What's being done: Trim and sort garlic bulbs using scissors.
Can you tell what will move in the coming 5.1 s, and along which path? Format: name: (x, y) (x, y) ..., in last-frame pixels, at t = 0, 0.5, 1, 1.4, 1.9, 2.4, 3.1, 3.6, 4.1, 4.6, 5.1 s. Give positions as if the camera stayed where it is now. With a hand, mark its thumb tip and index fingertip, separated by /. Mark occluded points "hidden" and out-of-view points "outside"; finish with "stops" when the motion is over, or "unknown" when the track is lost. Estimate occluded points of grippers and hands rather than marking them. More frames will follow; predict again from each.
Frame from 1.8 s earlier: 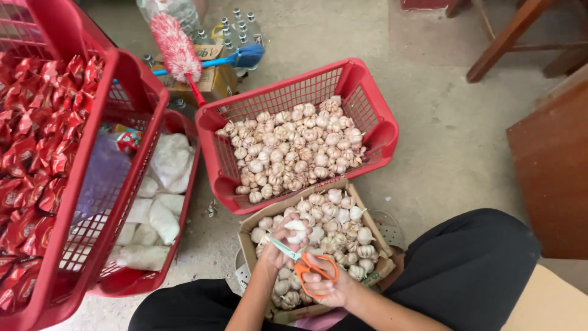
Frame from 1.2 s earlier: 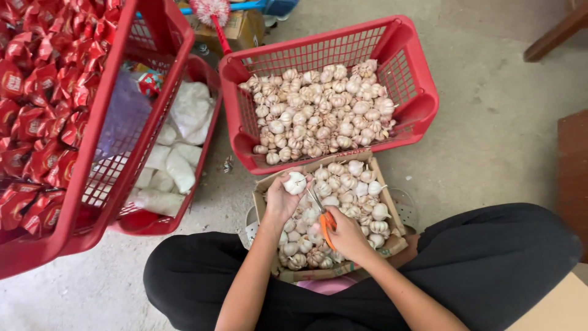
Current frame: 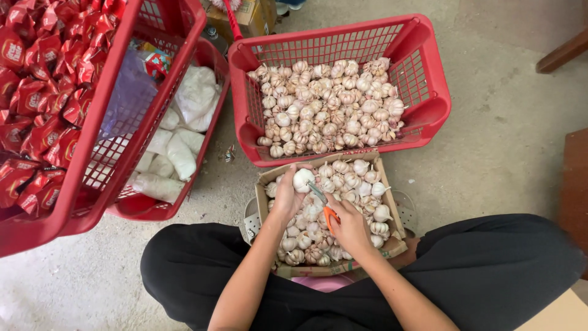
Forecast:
orange-handled scissors: (326, 206) (324, 207) (324, 209) (328, 204) (322, 209) (324, 208) (325, 205) (332, 204) (326, 209) (321, 210) (312, 221)
white garlic bulb: (303, 180) (304, 182) (303, 182) (303, 183) (302, 183) (305, 183) (307, 188) (302, 189) (305, 193) (288, 188) (294, 198)
left hand: (292, 165)/(309, 168) (294, 168)/(309, 171) (292, 168)/(307, 170) (294, 169)/(308, 172) (293, 170)/(307, 172) (298, 170)/(309, 172) (303, 178)/(309, 176) (298, 177)/(306, 178) (303, 180)/(309, 184) (282, 177)/(287, 177) (292, 184)/(298, 186)
right hand: (332, 217)/(327, 192) (325, 216)/(322, 193) (323, 216)/(323, 196) (330, 214)/(328, 195) (325, 217)/(323, 196) (329, 218)/(327, 196) (331, 215)/(329, 196) (336, 212)/(335, 197) (334, 216)/(330, 205) (322, 223)/(328, 203) (309, 230)/(307, 218)

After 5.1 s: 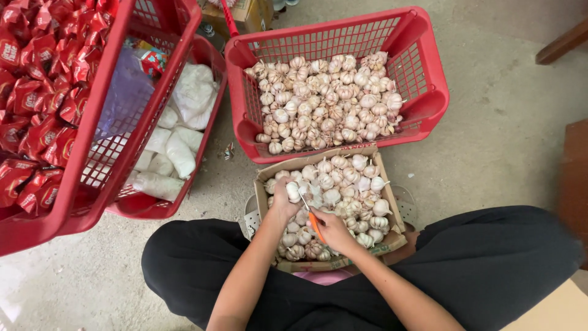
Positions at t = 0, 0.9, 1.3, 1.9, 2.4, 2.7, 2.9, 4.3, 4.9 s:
orange-handled scissors: (311, 214) (312, 210) (310, 212) (316, 211) (321, 200) (322, 197) (323, 199) (326, 201) (316, 204)
white garlic bulb: (293, 191) (292, 183) (293, 185) (294, 185) (308, 175) (306, 169) (304, 169) (304, 176) (295, 180)
left hand: (290, 178)/(296, 179) (288, 163)/(296, 172) (290, 165)/(298, 175) (288, 175)/(296, 178) (304, 172)/(303, 169) (307, 175)/(301, 159) (306, 177)/(301, 157) (294, 173)/(303, 165) (284, 169)/(294, 169)
right hand: (307, 223)/(306, 211) (314, 222)/(314, 203) (314, 221)/(311, 202) (311, 216)/(309, 212) (322, 209)/(325, 193) (325, 208)/(326, 190) (325, 208)/(325, 191) (325, 199)/(319, 199) (314, 212)/(313, 206)

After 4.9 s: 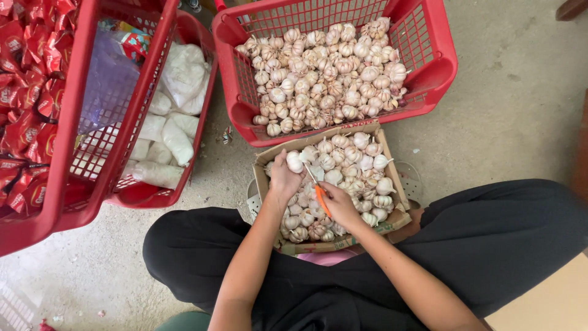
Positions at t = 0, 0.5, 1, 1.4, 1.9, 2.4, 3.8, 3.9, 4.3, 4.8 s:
orange-handled scissors: (317, 187) (318, 195) (315, 196) (311, 198) (312, 201) (320, 188) (313, 192) (313, 193) (313, 197) (316, 201)
white garlic bulb: (295, 162) (302, 172) (295, 175) (298, 176) (299, 181) (299, 167) (295, 169) (294, 171) (300, 178) (297, 184)
left hand: (284, 151)/(294, 151) (298, 159)/(304, 159) (292, 163)/(298, 164) (294, 167)/(300, 166) (296, 170)/(300, 170) (296, 163)/(298, 153) (290, 155)/(298, 157) (289, 156)/(296, 154) (293, 167)/(300, 164) (287, 169)/(301, 175)
right hand: (315, 195)/(314, 188) (313, 200)/(308, 192) (312, 198)/(311, 197) (314, 206)/(314, 191) (309, 205)/(310, 199) (318, 193)/(317, 190) (311, 199)/(310, 188) (308, 200)/(308, 192) (308, 202)/(304, 196) (310, 201)/(309, 205)

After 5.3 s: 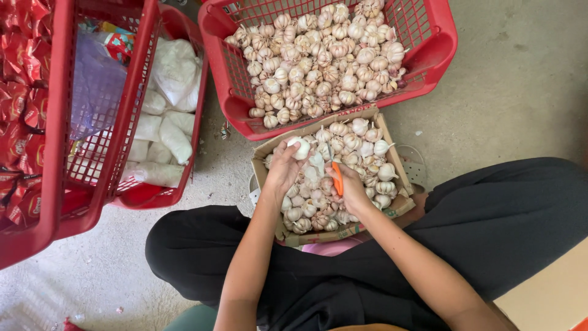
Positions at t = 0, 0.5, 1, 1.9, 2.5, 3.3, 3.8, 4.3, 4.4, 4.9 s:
orange-handled scissors: (334, 169) (330, 170) (321, 170) (321, 179) (314, 185) (310, 190) (314, 188) (315, 182) stops
white garlic bulb: (298, 148) (298, 146) (298, 149) (294, 162) (291, 161) (295, 165) (304, 168) (292, 160) stops
left hand: (297, 144)/(297, 137) (294, 141)/(299, 131) (303, 144)/(301, 138) (288, 144)/(297, 146) (286, 149)/(295, 149) (287, 153)/(296, 155) (294, 154)/(306, 153) (284, 145)/(295, 148) (281, 143)/(296, 144) (287, 148)/(293, 148)
right hand: (329, 169)/(325, 168) (325, 171)/(321, 167) (316, 178)/(319, 167) (315, 179)/(309, 180) (310, 194)/(311, 177) (310, 197)/(308, 190) (312, 192)/(312, 188) (314, 188)/(314, 182) (312, 191)/(314, 177) (312, 193)/(315, 174)

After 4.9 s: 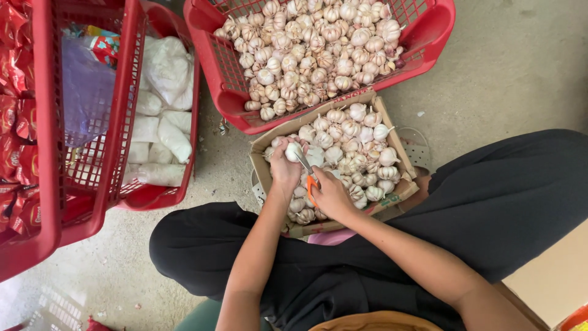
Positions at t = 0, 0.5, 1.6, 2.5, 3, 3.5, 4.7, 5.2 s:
left hand: (284, 141)/(290, 141) (288, 144)/(291, 143) (289, 147)/(291, 147) (292, 153)/(292, 138) (289, 151)/(293, 137) (276, 145)/(294, 137) stops
right hand: (312, 185)/(314, 166) (311, 183)/(309, 167) (311, 186)/(310, 178) (306, 187)/(309, 182) stops

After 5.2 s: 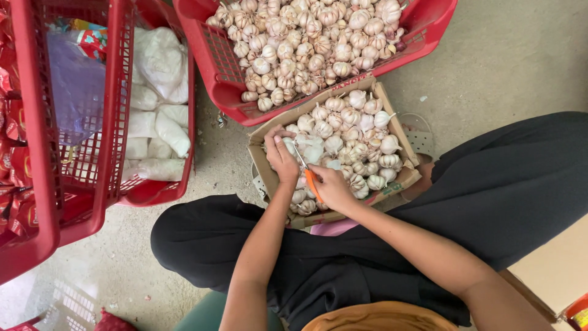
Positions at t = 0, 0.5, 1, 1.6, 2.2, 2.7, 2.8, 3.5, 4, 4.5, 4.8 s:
orange-handled scissors: (307, 172) (308, 172) (310, 171) (314, 163) (316, 161) (316, 160) (316, 160) (325, 158) (334, 139) (314, 124) (310, 125)
white garlic bulb: (289, 147) (290, 147) (290, 146) (290, 146) (287, 144) (286, 144) (286, 144) (258, 116) (258, 20) stops
left hand: (276, 136)/(280, 126) (277, 139)/(278, 126) (280, 139)/(281, 126) (280, 130)/(293, 130) (282, 130)/(286, 126) (295, 137)/(288, 121) (294, 138)/(290, 121) (278, 107)/(288, 98) (306, 124)/(297, 118) (299, 126)/(290, 117) (304, 135)/(294, 117)
right hand: (303, 179)/(305, 173) (303, 180)/(303, 178) (304, 177)/(305, 178) (308, 170)/(313, 161) (311, 167)/(315, 157) (310, 167)/(314, 157) (311, 166)/(314, 157) (322, 164)/(321, 155) (334, 144)/(334, 131) (325, 126)/(321, 116) (320, 121)/(318, 115)

